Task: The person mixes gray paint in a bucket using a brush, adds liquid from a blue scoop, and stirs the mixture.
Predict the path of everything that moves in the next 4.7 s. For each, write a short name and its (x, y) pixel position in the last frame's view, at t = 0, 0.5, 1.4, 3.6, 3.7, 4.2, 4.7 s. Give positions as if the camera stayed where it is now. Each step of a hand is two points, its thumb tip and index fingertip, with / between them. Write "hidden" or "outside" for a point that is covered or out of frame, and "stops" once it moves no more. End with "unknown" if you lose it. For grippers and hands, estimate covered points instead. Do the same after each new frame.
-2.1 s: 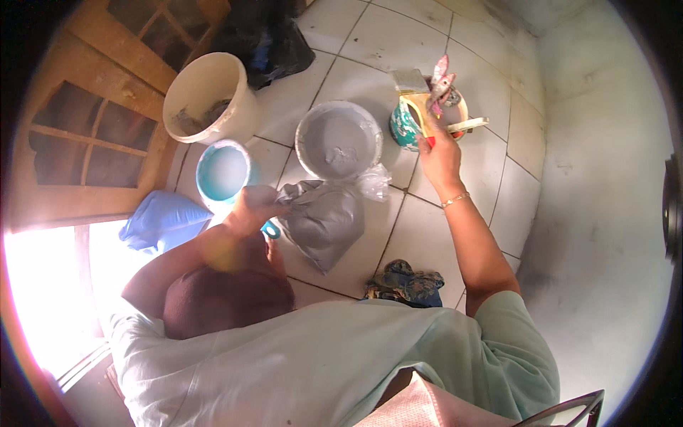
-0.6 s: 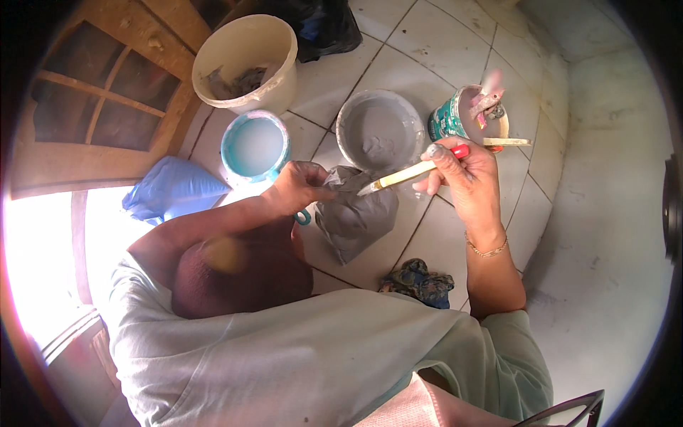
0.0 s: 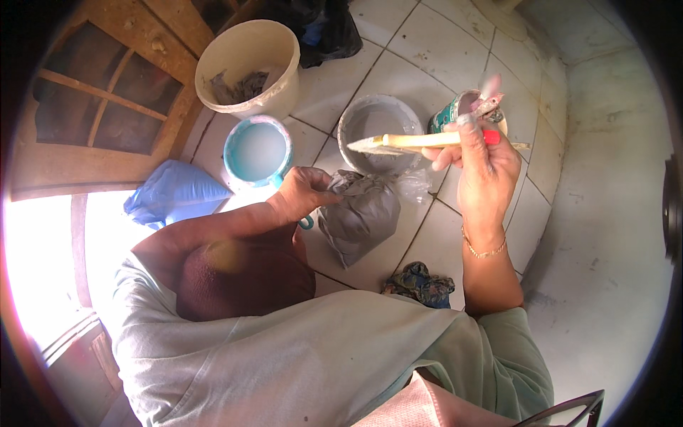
wide paintbrush with red-tipped wooden handle: (418, 141) (465, 151) (485, 198) (582, 254) (589, 256) (622, 275) (642, 276)
plastic bag of gray powder: (359, 215) (363, 217) (372, 224) (411, 237) (422, 246) (450, 256) outside
left hand: (337, 199)/(331, 195) (349, 201)/(342, 199) (371, 220)/(354, 217) (434, 256)/(422, 247) (459, 275)/(442, 265) (569, 338)/(544, 341) unknown
right hand: (455, 124)/(448, 129) (507, 141)/(496, 143) (498, 191)/(496, 194) (608, 246)/(595, 251) (614, 248)/(602, 253) (645, 267)/(634, 270) unknown

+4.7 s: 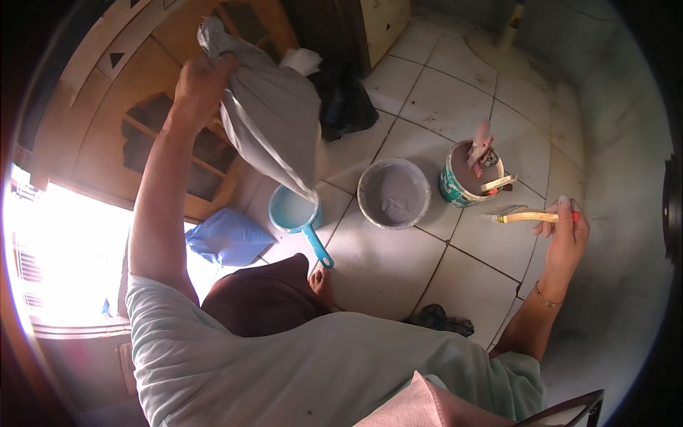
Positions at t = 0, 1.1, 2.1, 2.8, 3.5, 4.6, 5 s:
wide paintbrush with red-tipped wooden handle: (525, 217) (470, 179) (364, 177) (295, 161) (239, 124) (239, 131) (257, 129)
plastic bag of gray powder: (271, 115) (291, 136) (283, 141) (283, 141) (283, 141) hidden hidden
left hand: (234, 60)/(231, 76) (298, 149)/(286, 139) (321, 171)/(324, 155) (303, 166)/(302, 169) (249, 122)/(253, 123) (247, 125)/(252, 128) (268, 122)/(270, 125)
right hand: (565, 197)/(551, 210) (495, 163)/(488, 175) (371, 172)/(375, 171) (333, 164)/(338, 151) (270, 184)/(273, 184) (319, 166)/(321, 168) (349, 169)/(350, 171)

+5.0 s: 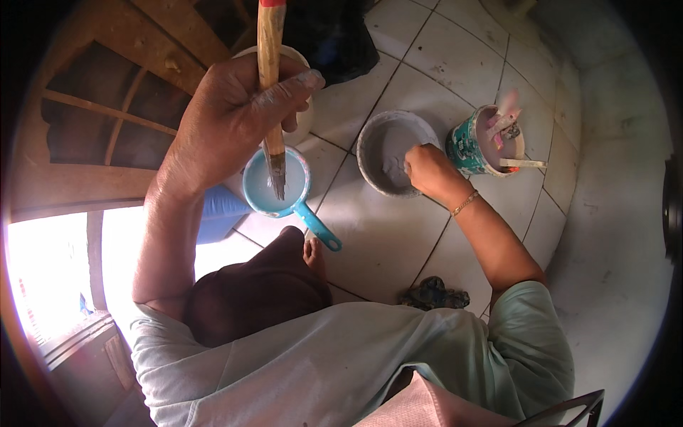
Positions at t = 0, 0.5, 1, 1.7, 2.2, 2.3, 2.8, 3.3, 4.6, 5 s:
wide paintbrush with red-tipped wooden handle: (270, 96) (289, 82) (279, 74) (300, 46) (280, 43) (283, 45) (292, 43) (400, 70) (519, 141) (480, 126)
slim brush with pale handle: (521, 163) (521, 163) (521, 163) (521, 163) (521, 163) (521, 163) (521, 163) (521, 163) (519, 164) (538, 169)
left hand: (316, 77)/(309, 86) (333, 69)/(327, 79) (314, 62)/(316, 72) (343, 41)/(336, 50) (317, 43)/(316, 50) (325, 44)/(322, 51) (339, 36)/(334, 46) (447, 76)/(425, 85) (538, 110)/(518, 131) (501, 95)/(486, 120)
right hand: (415, 167)/(415, 170) (418, 162)/(417, 163) (407, 161)/(412, 164) (282, 183)/(283, 177) (266, 178)/(268, 176) (264, 178)/(265, 177) (366, 156)/(367, 167) (455, 171)/(452, 171) (571, 183)/(578, 180) (594, 191)/(593, 192)

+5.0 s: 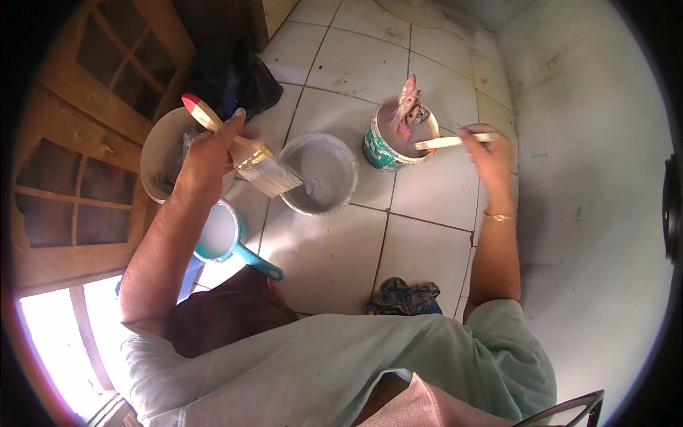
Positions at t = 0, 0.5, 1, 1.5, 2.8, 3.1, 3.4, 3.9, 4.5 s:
wide paintbrush with red-tipped wooden handle: (239, 146) (215, 158) (196, 172) (177, 179) (197, 161) (191, 163) (194, 163) (201, 159) (198, 159)
slim brush with pale handle: (450, 141) (455, 149) (326, 201) (318, 203) (307, 196) (330, 188) (323, 207) (328, 192) (311, 216)
left hand: (240, 113)/(254, 136) (211, 128)/(227, 145) (190, 143)/(209, 156) (170, 153)/(190, 162) (194, 135)/(209, 146) (188, 138)/(203, 148) (191, 138)/(206, 147) (198, 133)/(214, 144) (196, 133)/(211, 145)
right hand: (461, 134)/(465, 135) (469, 149)/(468, 150) (305, 212)/(306, 206) (298, 221)/(299, 213) (301, 216)/(296, 209) (318, 212)/(313, 206) (318, 224)/(311, 217) (320, 215)/(316, 209) (310, 231)/(304, 225)

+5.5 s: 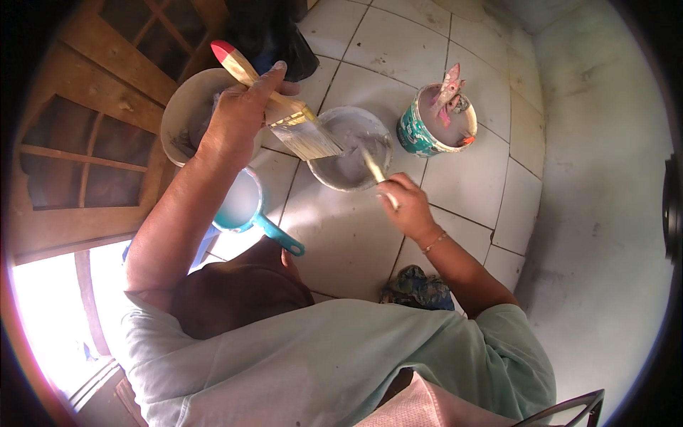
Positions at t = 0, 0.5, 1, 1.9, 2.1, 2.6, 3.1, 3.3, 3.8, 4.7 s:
wide paintbrush with red-tipped wooden handle: (275, 102) (291, 99) (282, 101) (253, 98) (256, 96) (270, 92) (269, 89) (271, 91) (276, 91) (277, 95)
slim brush with pale handle: (376, 171) (370, 178) (368, 192) (355, 179) (365, 147) (369, 152) (357, 173) (377, 143) (371, 152) (361, 171)
left hand: (277, 68)/(290, 90) (295, 65)/(306, 89) (288, 65)/(300, 89) (254, 66)/(270, 86) (260, 65)/(274, 86) (272, 61)/(283, 82) (271, 58)/(286, 80) (271, 60)/(285, 82) (279, 61)/(291, 84) (282, 65)/(294, 89)
right hand: (384, 199)/(380, 190) (387, 205)/(384, 197) (391, 214)/(382, 205) (377, 190)/(371, 178) (375, 166)/(373, 153) (383, 173)/(378, 161) (378, 186)/(373, 174) (388, 158)/(384, 148) (383, 171)/(378, 158) (384, 186)/(379, 173)

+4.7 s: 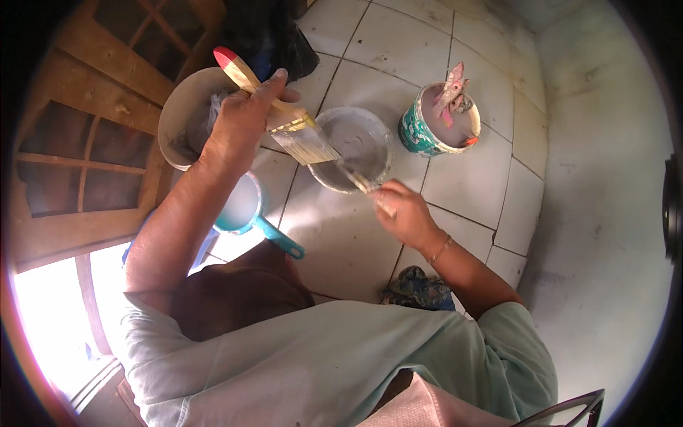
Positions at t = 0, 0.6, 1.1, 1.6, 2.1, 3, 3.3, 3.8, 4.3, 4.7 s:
wide paintbrush with red-tipped wooden handle: (274, 108) (256, 118) (259, 119) (248, 118) (220, 109) (232, 111) (238, 106) (248, 105) stops
slim brush with pale handle: (363, 185) (382, 187) (386, 207) (378, 184) (350, 162) (356, 184) (372, 187) (379, 189) (381, 159) (384, 153)
left hand: (279, 76)/(292, 100) (259, 82)/(275, 106) (263, 85)/(277, 107) (250, 84)/(268, 103) (211, 69)/(237, 86) (225, 72)/(247, 87) (235, 66)/(256, 84) (244, 61)/(266, 83) stops
right hand: (387, 200)/(381, 187) (401, 214)/(395, 199) (404, 229)/(399, 217) (390, 194)/(382, 185) (364, 166)/(361, 157) (369, 191)/(369, 182) (388, 195)/(386, 186) (393, 195)/(391, 186) (388, 174)/(386, 164) (390, 169)/(389, 159)

